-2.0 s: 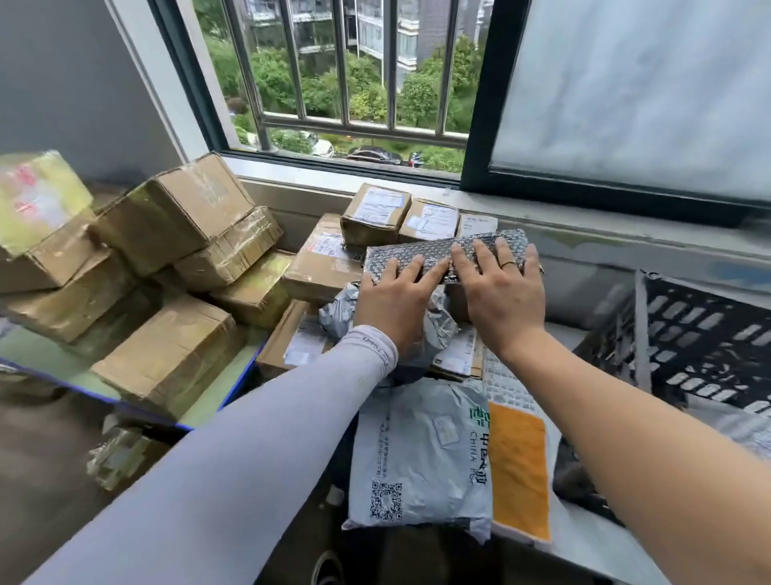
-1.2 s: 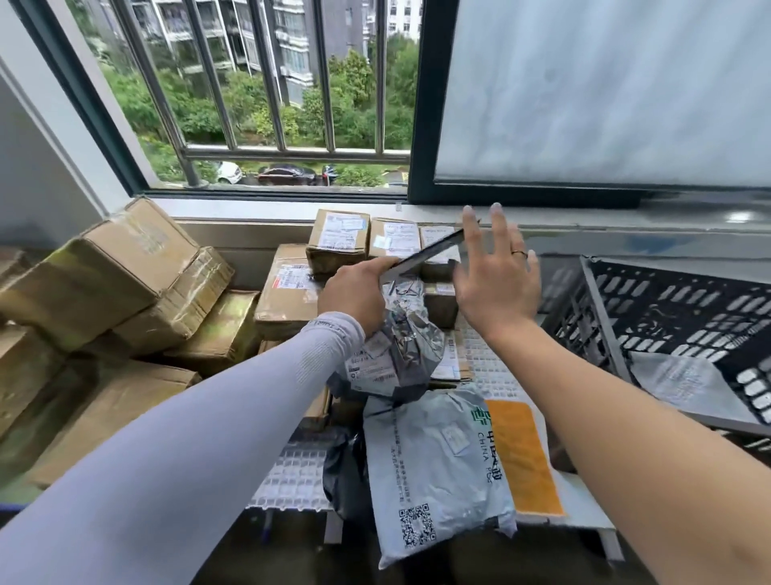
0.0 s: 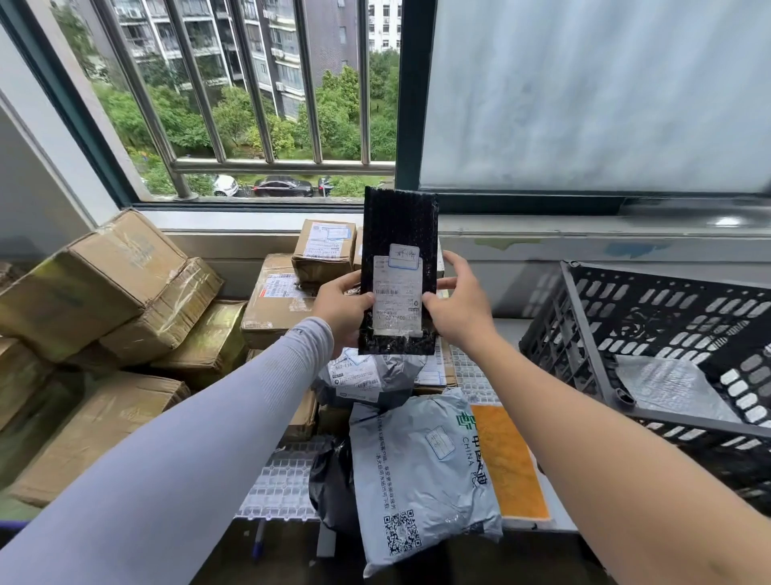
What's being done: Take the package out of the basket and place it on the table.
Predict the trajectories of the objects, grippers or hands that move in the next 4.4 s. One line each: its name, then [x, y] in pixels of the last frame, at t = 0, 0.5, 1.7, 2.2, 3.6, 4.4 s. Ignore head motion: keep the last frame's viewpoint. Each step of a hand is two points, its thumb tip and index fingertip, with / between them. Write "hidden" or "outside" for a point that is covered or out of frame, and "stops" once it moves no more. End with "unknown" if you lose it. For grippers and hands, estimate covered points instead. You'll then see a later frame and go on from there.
black bubble mailer: [399, 270] [385, 277] [378, 273] [379, 269] [379, 256] [374, 251]
left hand: [373, 298]/[371, 274] [361, 302]/[345, 263] [352, 331]/[366, 275] [376, 324]/[367, 274] [386, 293]/[374, 253] [466, 302]/[451, 272]
right hand: [426, 292]/[441, 254] [375, 368]/[396, 277] [407, 311]/[383, 270] [388, 313]/[385, 270] [389, 299]/[386, 254] [468, 310]/[476, 280]

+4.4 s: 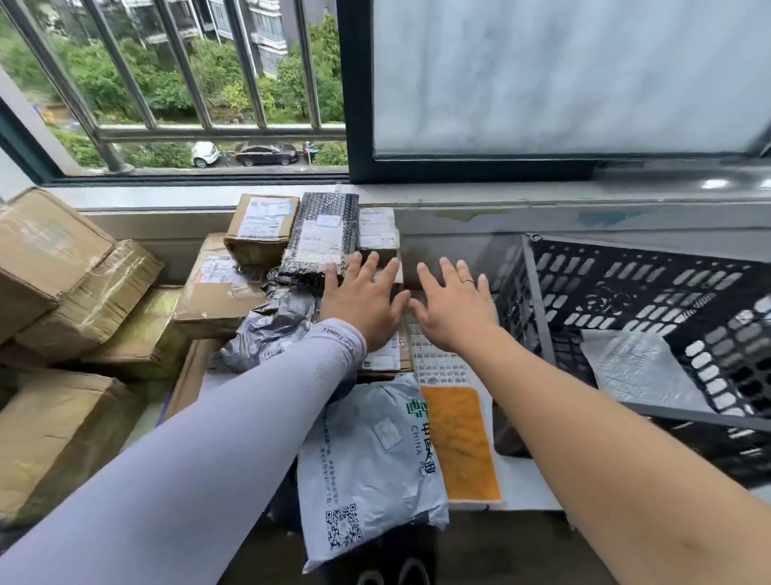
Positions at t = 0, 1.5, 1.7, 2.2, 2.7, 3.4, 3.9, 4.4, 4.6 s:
white padded mailer with barcode label: [642, 369] [642, 369] [642, 369] [633, 370] [629, 364] [644, 345] [679, 316] [673, 294] [633, 307]
left hand: [406, 288]/[394, 253] [658, 358]/[632, 325] [670, 394]/[645, 353] [632, 413]/[629, 364] [641, 417]/[614, 363] [623, 367]/[643, 337] [660, 360]/[678, 316] [643, 352]/[691, 299] [599, 366]/[651, 311]
right hand: [412, 295]/[424, 260] [653, 351]/[643, 315] [655, 377]/[640, 334] [668, 431]/[633, 359] [651, 408]/[624, 361] [688, 372]/[646, 342] [730, 339]/[697, 305] [732, 339]/[699, 293] [687, 360]/[661, 308]

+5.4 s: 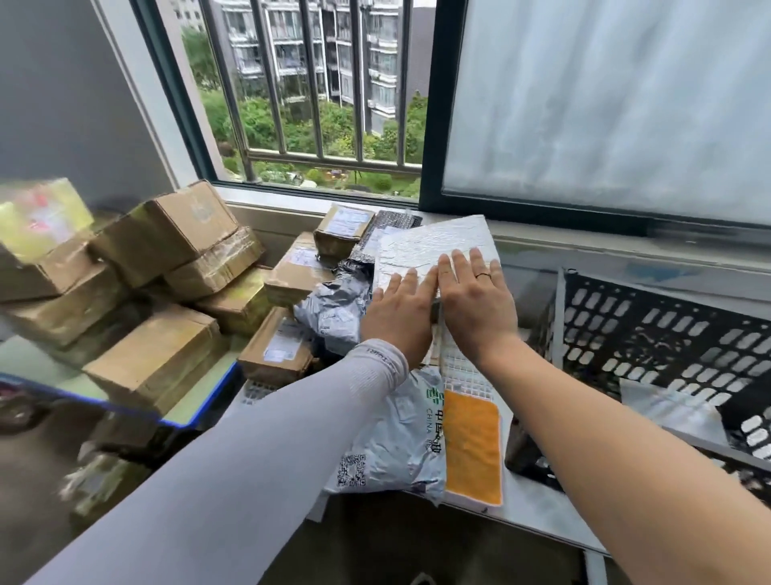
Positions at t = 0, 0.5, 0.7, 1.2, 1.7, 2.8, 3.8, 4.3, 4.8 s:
white padded mailer with barcode label: [436, 256] [409, 214] [402, 207] [371, 201] [350, 204] [377, 232] [373, 220] [372, 263] [374, 239]
left hand: [420, 303]/[429, 261] [401, 257]/[401, 216] [389, 252]/[392, 206] [328, 226]/[351, 189] [314, 212]/[329, 208] [328, 229]/[335, 223] [319, 231]/[320, 222] [318, 258]/[315, 237] [337, 261]/[342, 233]
right hand: [452, 286]/[451, 259] [417, 246]/[420, 219] [411, 233]/[413, 208] [399, 223]/[399, 172] [350, 244]/[381, 190] [412, 230]/[420, 218] [401, 245]/[412, 239] [409, 278]/[407, 255] [402, 250]/[405, 237]

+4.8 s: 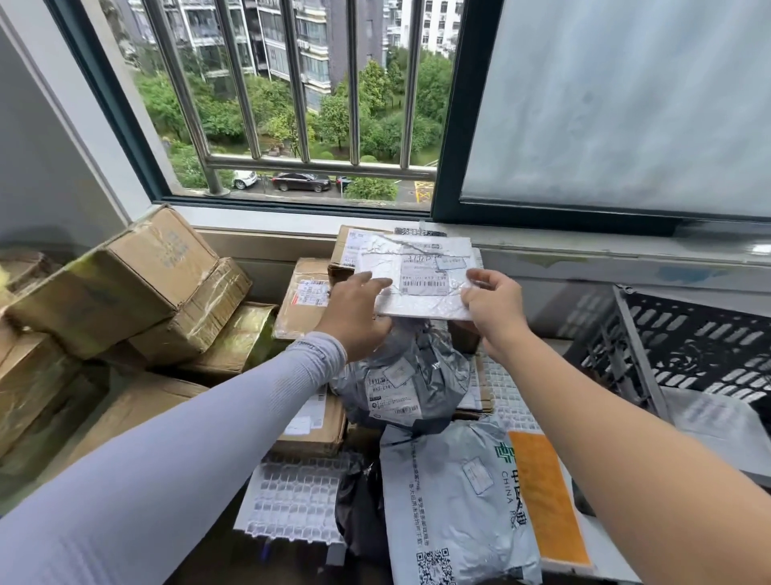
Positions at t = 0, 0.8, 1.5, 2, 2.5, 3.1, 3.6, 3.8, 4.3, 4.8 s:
white padded mailer with barcode label: [416, 276] [397, 258] [394, 255] [364, 247] stops
white padded mailer with blue sticker: [720, 428] [720, 428] [720, 428] [720, 428] [720, 428] [720, 428] [721, 430] [722, 425] [745, 409] outside
left hand: [388, 319]/[386, 278] [365, 283]/[376, 255] [401, 283]/[393, 255] [560, 293]/[533, 270] [745, 338]/[713, 311] [734, 434]/[707, 398] [713, 464]/[701, 422] [711, 455]/[702, 424] [721, 430]/[730, 406] outside
right hand: [464, 295]/[463, 277] [396, 286]/[415, 255] [407, 288]/[419, 264] [559, 294]/[552, 267] [723, 341]/[700, 313] [742, 447]/[725, 394] [751, 485]/[715, 415] [745, 475]/[715, 416] outside/[742, 404] outside

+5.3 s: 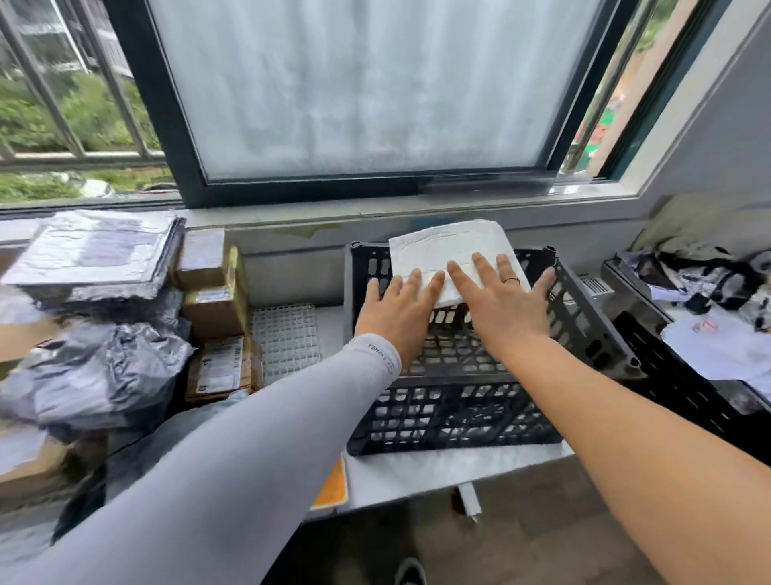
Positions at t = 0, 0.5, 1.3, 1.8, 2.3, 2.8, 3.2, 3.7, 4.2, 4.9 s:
white padded mailer with blue sticker: [455, 261] [278, 271] [113, 234] [94, 217] [22, 192] [8, 182] [33, 190] [57, 196] [57, 196] [64, 226]
left hand: [410, 312]/[439, 264] [224, 335]/[252, 276] [103, 303]/[86, 246] [52, 276]/[69, 215] outside outside outside outside outside outside/[32, 217]
right hand: [480, 299]/[452, 255] [306, 314]/[274, 263] [132, 280]/[99, 235] [108, 247]/[75, 200] [60, 193]/[35, 132] [10, 185]/[48, 121] [71, 215]/[113, 179] [85, 214]/[121, 180] [88, 218]/[115, 183] [31, 260]/[77, 225]

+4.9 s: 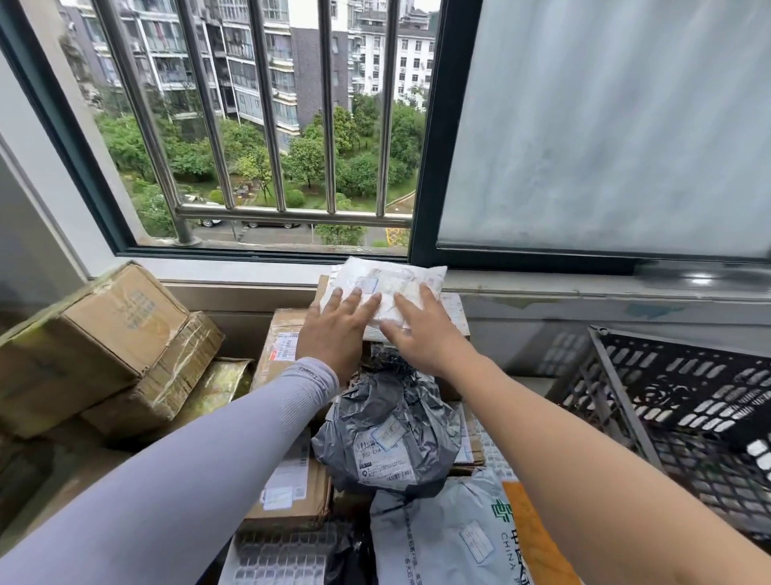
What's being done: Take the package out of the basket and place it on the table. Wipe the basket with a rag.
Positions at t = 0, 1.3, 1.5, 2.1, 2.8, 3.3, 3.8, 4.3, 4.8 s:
white padded mailer with blue sticker: [384, 289] [368, 304] stops
orange rag: [537, 537] [537, 537] [537, 537] [537, 537] [537, 537] [528, 520] [557, 431] [611, 367] [718, 380]
left hand: [346, 325]/[376, 283] [417, 336]/[408, 306] [451, 349]/[441, 317] [532, 483]/[521, 446] [521, 523]/[510, 480] [524, 522]/[513, 477] [543, 464]/[528, 423] [600, 391]/[580, 345] [698, 329]/[671, 301]
right hand: [379, 323]/[397, 291] [420, 337]/[419, 309] [451, 348]/[447, 320] [523, 477]/[513, 445] [527, 556]/[513, 505] [542, 527]/[533, 495] [563, 461]/[568, 417] [614, 388]/[628, 347] [731, 344]/[712, 333]

